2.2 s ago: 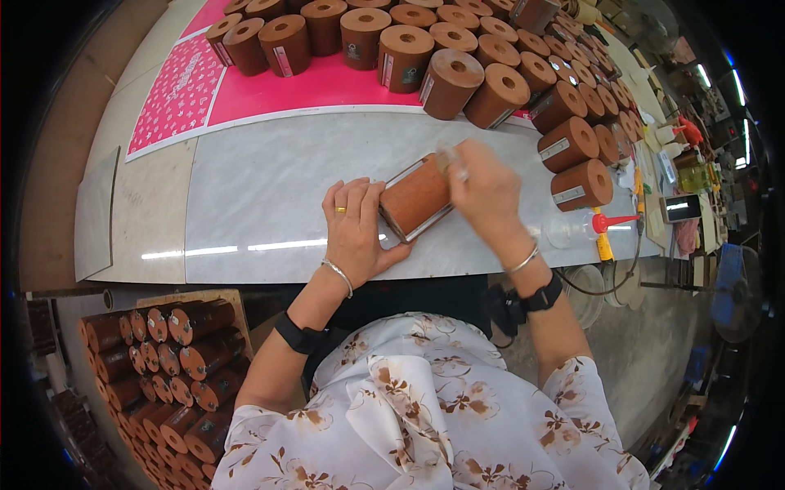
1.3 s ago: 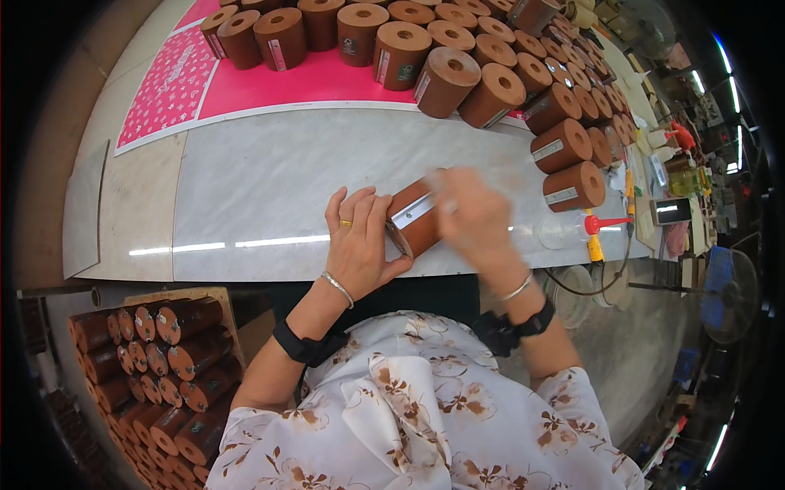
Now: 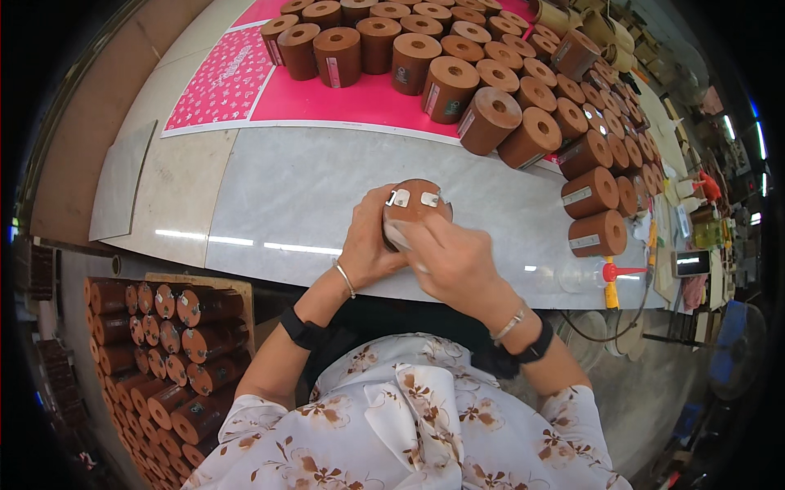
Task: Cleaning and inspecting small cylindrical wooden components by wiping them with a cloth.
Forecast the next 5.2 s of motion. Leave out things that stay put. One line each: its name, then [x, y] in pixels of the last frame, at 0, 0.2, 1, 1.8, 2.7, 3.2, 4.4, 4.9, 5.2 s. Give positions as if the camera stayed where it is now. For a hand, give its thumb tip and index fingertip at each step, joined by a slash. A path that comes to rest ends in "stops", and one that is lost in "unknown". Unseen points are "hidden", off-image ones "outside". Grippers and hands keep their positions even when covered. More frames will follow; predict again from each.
brown wooden cylinder with metal strips: [415, 211] [414, 218] [423, 219] [421, 216] [418, 209] [423, 219] [409, 231] [417, 217] [411, 218]
small stained wiping cloth: [405, 238] [427, 190] [458, 202] [435, 178] [377, 213] [420, 174] [391, 197] [471, 223] [443, 235]
right hand: [424, 235]/[422, 229] [429, 204]/[429, 193] [449, 203]/[451, 192] [439, 183]/[443, 178] [390, 225]/[395, 220] [417, 180]/[429, 179] [409, 202]/[412, 194] [473, 222]/[473, 216] [458, 234]/[458, 226]

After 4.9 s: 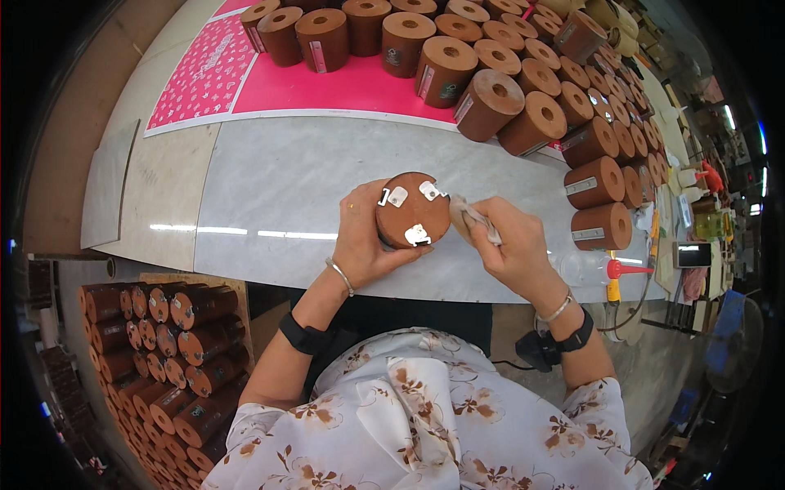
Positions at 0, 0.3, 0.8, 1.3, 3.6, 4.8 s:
brown wooden cylinder with metal strips: [412, 211] [405, 211] [391, 209] [261, 242] hidden hidden
brown wooden cylinder with metal strips: [323, 40] [323, 40] [323, 40] [323, 40] [323, 40] [391, 178]
small stained wiping cloth: [470, 218] [440, 231] [483, 234] [506, 229] [502, 247] [497, 236]
left hand: [423, 250]/[398, 185] [416, 253]/[387, 186] [406, 252]/[372, 192] [267, 278]/[231, 244] [109, 213]/[92, 198] [401, 218]/[361, 159]
right hand: [472, 217]/[473, 210] [456, 231]/[457, 221] [490, 235]/[490, 229] [510, 224]/[508, 218] [507, 246]/[508, 241] [500, 237]/[501, 230]

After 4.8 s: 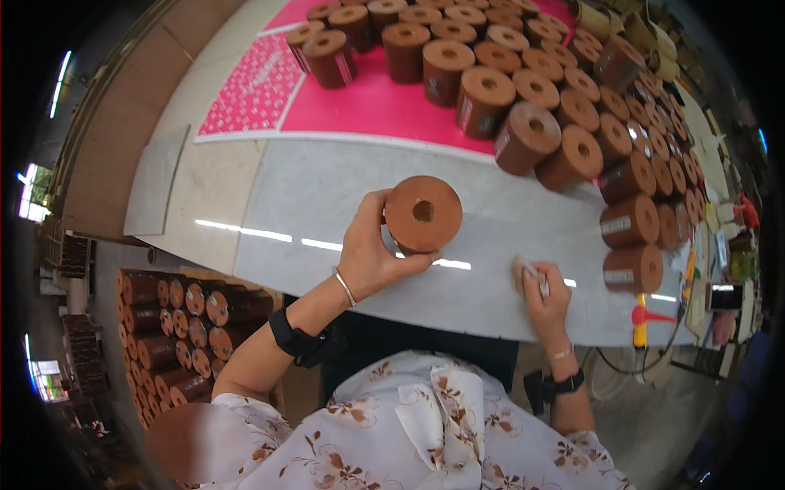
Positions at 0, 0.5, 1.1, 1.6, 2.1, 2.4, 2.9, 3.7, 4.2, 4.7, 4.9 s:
brown wooden cylinder with metal strips: [422, 216] [438, 259] [443, 261] [444, 255] [443, 261] [445, 250] [441, 261] [446, 258] [440, 256] [444, 244] [440, 241]
small stained wiping cloth: [527, 273] [441, 266] [463, 272] [421, 269] [448, 223] [409, 263] [443, 230] [471, 329] [536, 302] [523, 268] [513, 263]
left hand: [432, 250]/[399, 191] [461, 296]/[431, 224] [464, 293]/[436, 227] [466, 292]/[436, 228] [466, 292]/[438, 228] [465, 289]/[436, 225] [466, 293]/[437, 226] [459, 284]/[427, 223] [446, 285]/[418, 227] [441, 273]/[401, 207] [426, 284]/[390, 216]
right hand: [530, 275]/[532, 268] [454, 273]/[450, 257] [458, 273]/[452, 258] [438, 272]/[440, 264] [455, 240]/[442, 221] [432, 273]/[420, 253] [445, 246]/[447, 230] [476, 324]/[477, 313] [548, 288]/[543, 301] [536, 259]/[527, 266] [520, 260]/[510, 257]

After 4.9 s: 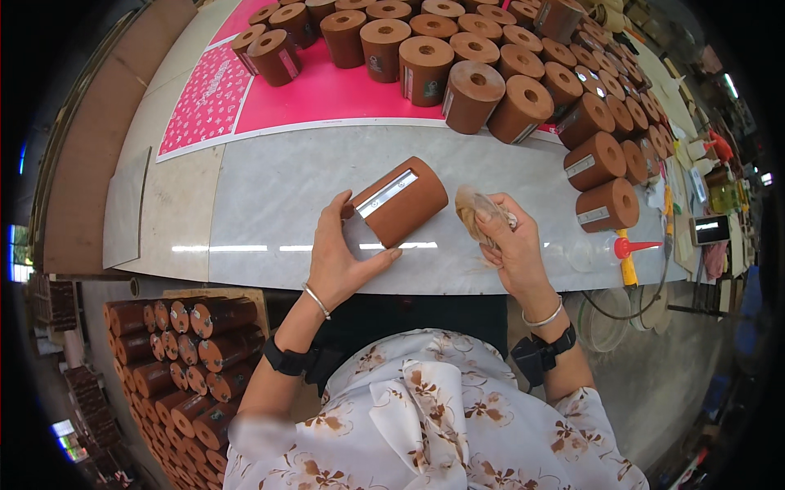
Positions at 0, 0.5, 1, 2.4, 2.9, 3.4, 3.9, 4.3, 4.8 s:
brown wooden cylinder with metal strips: [399, 202] [400, 191] [396, 189] [424, 212] [418, 204] [423, 204] [428, 210] [434, 212] [435, 221]
small stained wiping cloth: [478, 213] [406, 192] [407, 181] [441, 182] [418, 203] [406, 207] [389, 235] [416, 218] [468, 180]
left hand: [395, 252]/[348, 192] [403, 237]/[362, 201] [404, 234]/[361, 202] [416, 255]/[387, 207] [419, 252]/[381, 199] [417, 252]/[385, 200] [424, 257]/[386, 205] [428, 262]/[393, 209] [430, 271]/[398, 209]
right hand: [484, 208]/[474, 208] [418, 202]/[413, 174] [424, 197]/[414, 174] [442, 203]/[431, 189] [432, 212]/[415, 194] [433, 206]/[421, 184] [416, 229]/[405, 212] [424, 224]/[417, 207] [465, 183]/[470, 170]

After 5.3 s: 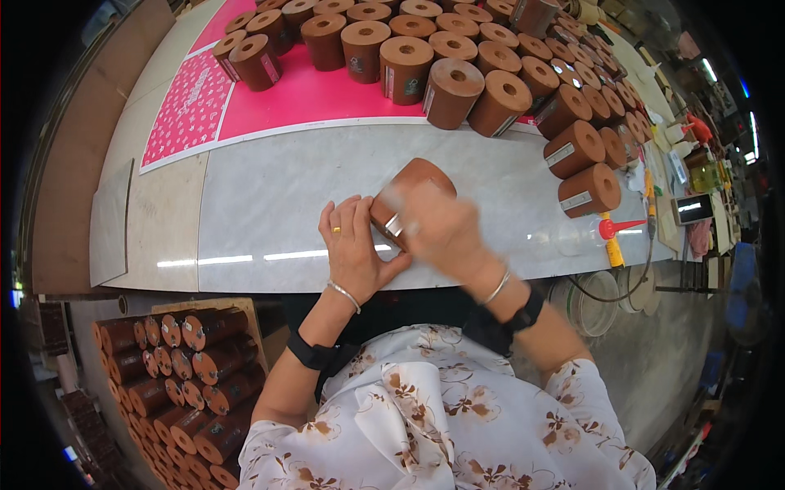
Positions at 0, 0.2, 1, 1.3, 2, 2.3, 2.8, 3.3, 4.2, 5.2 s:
brown wooden cylinder with metal strips: [411, 201] [411, 206] [418, 216] [425, 217] [427, 237] [412, 223] [431, 219] [443, 225] stops
small stained wiping cloth: [392, 201] [435, 168] [440, 182] [415, 218] [453, 192] [456, 188] [409, 219] [462, 188] [465, 227] [519, 240]
left hand: [406, 249]/[374, 198] [407, 253]/[374, 198] [410, 262]/[383, 213] [422, 269]/[383, 211] [406, 269]/[394, 208] [409, 257]/[391, 178] [450, 262]/[424, 196] [452, 261]/[428, 194] [450, 258]/[427, 195] [447, 261]/[418, 208]
right hand: [412, 207]/[407, 192] [429, 181]/[427, 167] [436, 197]/[435, 183] [430, 220]/[427, 201] [449, 192]/[451, 185] [457, 183]/[453, 178] [426, 233]/[418, 212] [459, 211]/[450, 190] [466, 235]/[454, 210] [517, 240]/[512, 227]

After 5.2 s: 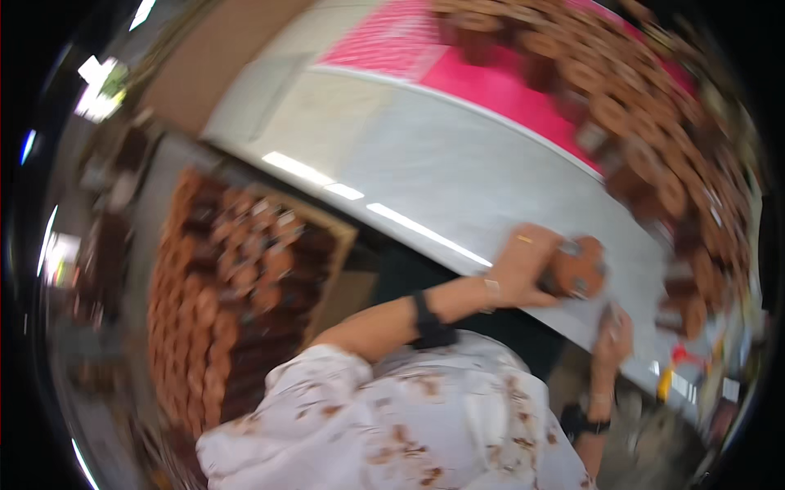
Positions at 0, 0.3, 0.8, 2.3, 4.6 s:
brown wooden cylinder with metal strips: [573, 267] [511, 242] [209, 203] hidden [188, 235]
small stained wiping cloth: [611, 318] [617, 314] [626, 311] hidden hidden
left hand: [553, 299]/[560, 241] [505, 282]/[489, 216] [219, 217]/[199, 189] [237, 195]/[223, 170] [410, 303]/[403, 279]
right hand: [609, 318]/[612, 305] [617, 314]/[620, 301] [621, 312]/[627, 299] [626, 299]/[634, 292] unknown

